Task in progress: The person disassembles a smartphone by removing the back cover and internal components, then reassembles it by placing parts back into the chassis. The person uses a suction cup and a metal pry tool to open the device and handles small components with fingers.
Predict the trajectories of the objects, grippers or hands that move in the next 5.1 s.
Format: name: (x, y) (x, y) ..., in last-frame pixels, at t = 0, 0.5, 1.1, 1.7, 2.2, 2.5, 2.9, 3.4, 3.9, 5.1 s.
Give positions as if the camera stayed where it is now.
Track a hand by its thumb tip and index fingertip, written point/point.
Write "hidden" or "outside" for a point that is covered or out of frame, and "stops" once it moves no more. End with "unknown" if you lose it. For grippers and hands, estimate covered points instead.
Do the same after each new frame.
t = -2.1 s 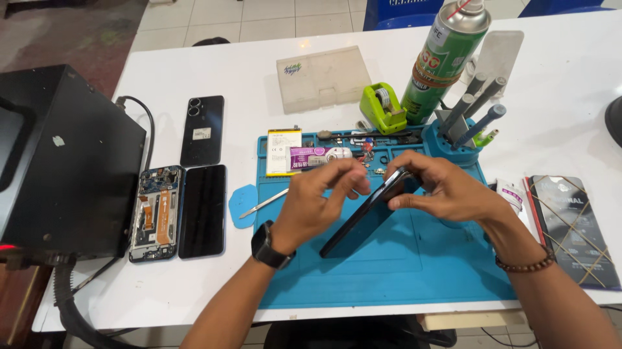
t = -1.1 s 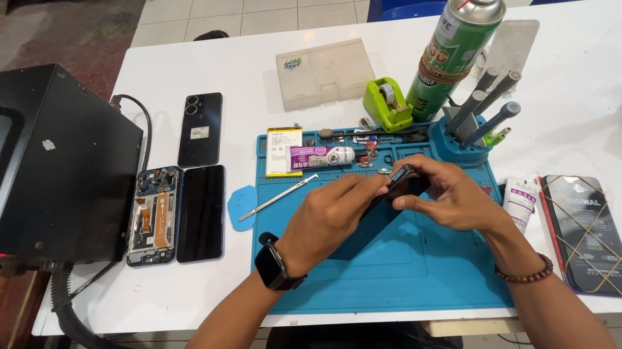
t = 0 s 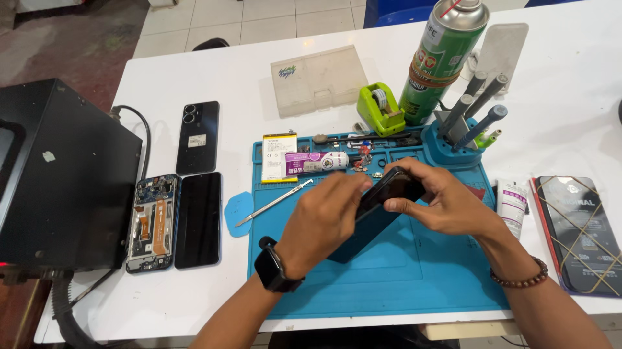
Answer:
dark smartphone with cracked screen: (374, 213) (377, 212) (372, 213) (359, 180) (369, 182) (362, 201) (399, 202) (395, 206) (397, 208) (406, 186)
small SIM card tray: hidden hidden hidden hidden hidden hidden hidden hidden (354, 172) (352, 187)
left hand: (363, 191)/(367, 179) (338, 185)/(339, 176) (390, 242)/(374, 161) (376, 208)/(327, 146) (384, 217)/(332, 154) (371, 201)/(374, 180) (367, 186)/(371, 170) (355, 178)/(359, 170) (351, 179)/(355, 170) (354, 187)/(345, 181)
right hand: (390, 209)/(382, 178) (408, 203)/(398, 179) (398, 201)/(393, 175) (400, 175)/(393, 172) (403, 170)/(397, 181) (395, 179)/(388, 162) (406, 169)/(410, 151) (398, 172)/(404, 153) (399, 171)/(403, 155) (425, 154)/(435, 139)

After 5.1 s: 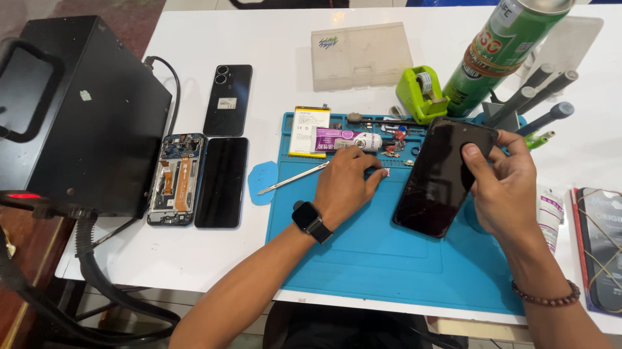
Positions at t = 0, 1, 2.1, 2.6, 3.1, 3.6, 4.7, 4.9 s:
dark smartphone with cracked screen: (442, 178) (423, 190) (361, 207) (378, 213) (390, 208) (391, 214) (396, 185) (394, 188)
dark blue phone back cover: hidden hidden hidden (376, 217) (388, 208) hidden hidden hidden
light blue plastic pry card: (262, 182) (262, 182) (262, 182) (277, 178) (350, 208) (363, 217) (376, 220) (379, 220)
left hand: (385, 173)/(376, 166) (394, 224)/(396, 200) (276, 213)/(263, 187) (283, 190)/(262, 181) (354, 202)/(352, 195) (373, 210)/(359, 204) (389, 219)/(375, 217) (385, 223)/(371, 233)
right hand: (470, 147)/(482, 132) (453, 176)/(458, 150) (340, 184)/(339, 149) (364, 187)/(350, 150) (398, 153)/(379, 143) (390, 160)/(380, 148) (399, 154)/(401, 150) (399, 150)/(400, 147)

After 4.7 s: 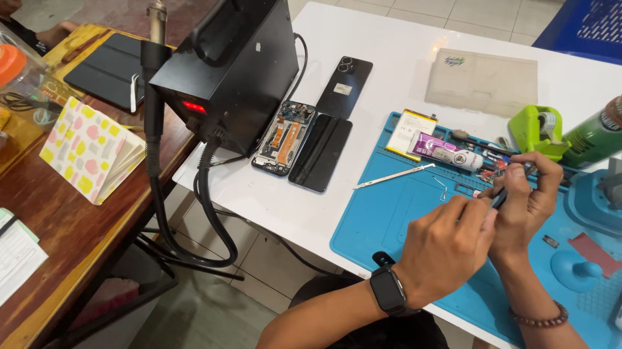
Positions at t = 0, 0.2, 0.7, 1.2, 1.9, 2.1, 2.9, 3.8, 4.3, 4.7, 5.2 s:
dark smartphone with cracked screen: (500, 199) (497, 201) (490, 218) (495, 221) (501, 215) (501, 214) (519, 212) (525, 197) (536, 194) (499, 182) (481, 179)
dark blue phone back cover: hidden hidden hidden hidden hidden hidden (514, 184) (519, 191) (536, 193) (499, 182) (491, 182)
light blue plastic pry card: (480, 217) (482, 219) (458, 241) (463, 259) (465, 261) (465, 261) hidden (492, 245) (428, 187) stops
left hand: (496, 219)/(482, 213) (489, 223)/(471, 227) (459, 257)/(453, 237) (462, 269)/(459, 252) (470, 263)/(464, 251) (469, 261)/(463, 242) (465, 221)/(472, 204) (467, 243)/(499, 232) (487, 182)/(468, 146) (485, 149)/(522, 184) (484, 158)/(505, 155)
right hand: (515, 170)/(517, 167) (518, 166)/(518, 164) (536, 159)/(534, 160) (539, 163)/(532, 161) (545, 157)/(529, 160) (547, 156)/(530, 160) (559, 148)/(523, 149) (584, 138)/(528, 130) (608, 141)/(555, 124) (536, 153)/(553, 145) (474, 195)/(518, 138)

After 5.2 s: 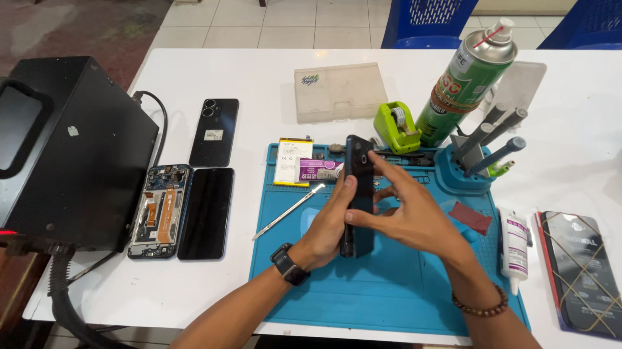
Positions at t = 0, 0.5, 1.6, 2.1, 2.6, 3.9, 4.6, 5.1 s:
dark blue phone back cover: (363, 197) (387, 212) (377, 219) (377, 217) (380, 226) (395, 214) (400, 210) (415, 206)
left hand: (348, 179)/(368, 165) (356, 192)/(364, 162) (365, 199)/(361, 157) (366, 202)/(360, 159) (367, 203)/(360, 152) (363, 199)/(360, 158) (354, 194)/(355, 158) (353, 194)/(356, 160)
right hand: (349, 218)/(370, 150) (384, 209)/(376, 140) (367, 181)/(373, 137) (367, 187)/(374, 139) (370, 182)/(373, 146) (392, 166)/(384, 158) (401, 159)/(392, 162) (396, 165)/(399, 164)

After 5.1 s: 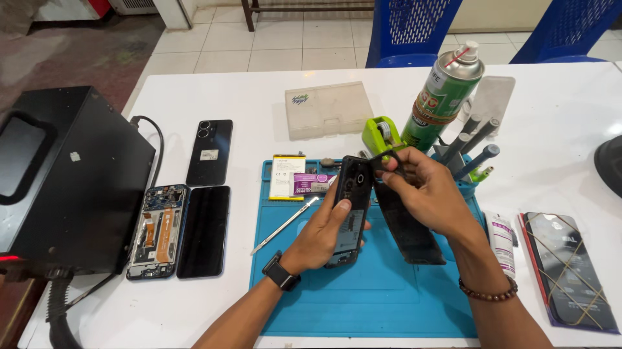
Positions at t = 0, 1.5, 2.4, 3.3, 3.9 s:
dark smartphone with cracked screen: (349, 211) (351, 200) (352, 202) (331, 198) (327, 199)
dark blue phone back cover: (405, 213) (382, 234) (426, 203) (440, 199) (407, 212)
left hand: (346, 204)/(348, 172) (359, 219)/(349, 170) (350, 228)/(355, 177) (332, 196)/(329, 157) (335, 206)/(330, 165)
right hand: (385, 175)/(388, 174) (371, 190)/(381, 160) (397, 193)/(402, 197) (431, 161)/(430, 124) (377, 163)/(413, 146)

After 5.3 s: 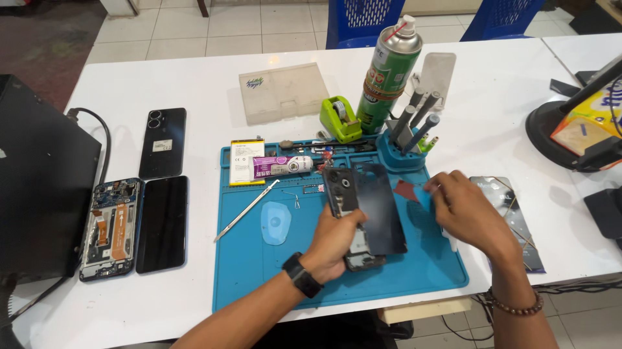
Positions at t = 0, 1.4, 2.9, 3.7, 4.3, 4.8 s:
dark smartphone with cracked screen: (348, 218) (357, 211) (303, 173) (306, 181) (313, 189) (317, 173)
blue suction cup: (425, 199) (400, 222) (400, 222) (400, 222) (400, 222) hidden
left hand: (365, 215)/(360, 203) (365, 201)/(363, 188) (271, 151)/(321, 155) (291, 155)/(332, 173) (299, 174)/(312, 147) (317, 176)/(277, 133)
right hand: (434, 187)/(430, 188) (430, 193)/(423, 180) (347, 172)/(348, 155) (306, 181)/(306, 171) (364, 139)/(368, 144) (328, 171)/(321, 158)

